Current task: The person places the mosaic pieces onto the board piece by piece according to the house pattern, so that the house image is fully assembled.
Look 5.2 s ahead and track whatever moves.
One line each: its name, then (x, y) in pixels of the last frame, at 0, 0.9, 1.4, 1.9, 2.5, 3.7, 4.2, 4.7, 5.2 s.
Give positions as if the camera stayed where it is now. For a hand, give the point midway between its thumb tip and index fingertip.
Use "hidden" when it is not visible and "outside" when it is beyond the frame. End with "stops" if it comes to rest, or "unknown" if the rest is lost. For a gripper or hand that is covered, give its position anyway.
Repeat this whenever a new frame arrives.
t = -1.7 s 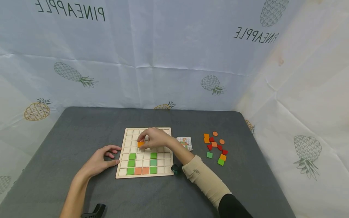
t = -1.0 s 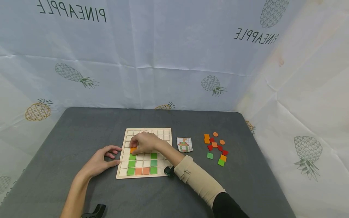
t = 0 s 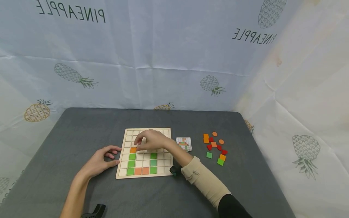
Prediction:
orange square tile: (222, 157) (222, 157) (222, 157) (222, 157) (222, 157) (221, 153) (212, 143) (197, 137) (177, 138)
right hand: (134, 149) (172, 140) (197, 138) (214, 146) (223, 158) (222, 156) (211, 146) (197, 140) (176, 141)

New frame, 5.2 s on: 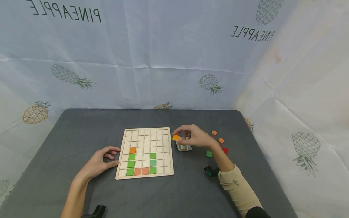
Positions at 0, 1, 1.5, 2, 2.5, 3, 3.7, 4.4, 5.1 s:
orange square tile: (176, 138) (143, 147) (140, 149) stops
right hand: (175, 141) (140, 149) (137, 152) (139, 151) (148, 146) (169, 139) (191, 134) (205, 134) (206, 136)

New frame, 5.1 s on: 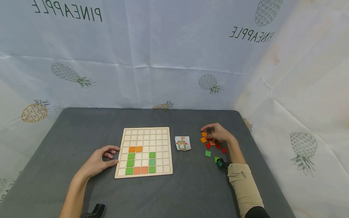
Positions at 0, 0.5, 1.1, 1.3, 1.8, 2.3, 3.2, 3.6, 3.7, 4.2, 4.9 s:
orange square tile: (204, 134) (204, 133) (198, 131) (192, 130) (178, 130) (162, 135) (147, 148) stops
right hand: (205, 135) (203, 135) (197, 133) (192, 132) (177, 132) (160, 137) (143, 151) (142, 152) (143, 151) (149, 149) (172, 137)

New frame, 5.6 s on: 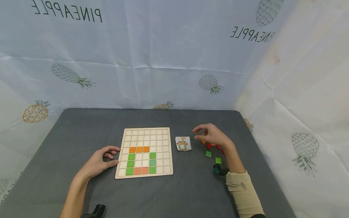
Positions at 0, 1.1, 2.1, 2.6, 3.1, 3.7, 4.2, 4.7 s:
orange square tile: (203, 142) (203, 141) (189, 135) (174, 137) (159, 143) (152, 149) stops
right hand: (194, 137) (203, 143) (188, 138) (172, 139) (156, 146) (150, 152) (150, 151) (151, 149)

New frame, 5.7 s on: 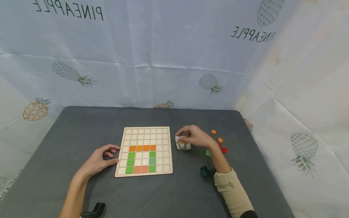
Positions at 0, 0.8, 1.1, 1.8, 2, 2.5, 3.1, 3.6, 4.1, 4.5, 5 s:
red quarter-circle tile: (210, 138) (210, 138) (210, 138) (210, 137) (208, 136) (208, 136) (207, 136) (200, 134) (185, 133) (172, 134) (161, 141)
right hand: (177, 140) (208, 136) (211, 138) (210, 138) (208, 137) (208, 138) (207, 139) (199, 138) (184, 137) (171, 137) (159, 145)

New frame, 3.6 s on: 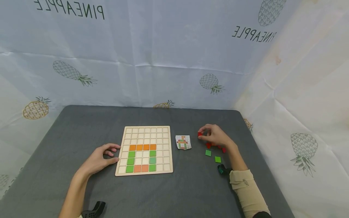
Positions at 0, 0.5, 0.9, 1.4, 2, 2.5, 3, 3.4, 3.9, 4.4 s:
red quarter-circle tile: (200, 134) (185, 133) (172, 133) (162, 141) (159, 146) stops
right hand: (199, 137) (184, 136) (171, 137) (159, 144) (157, 149) (161, 146) (175, 141) (191, 139) (207, 142) (217, 147)

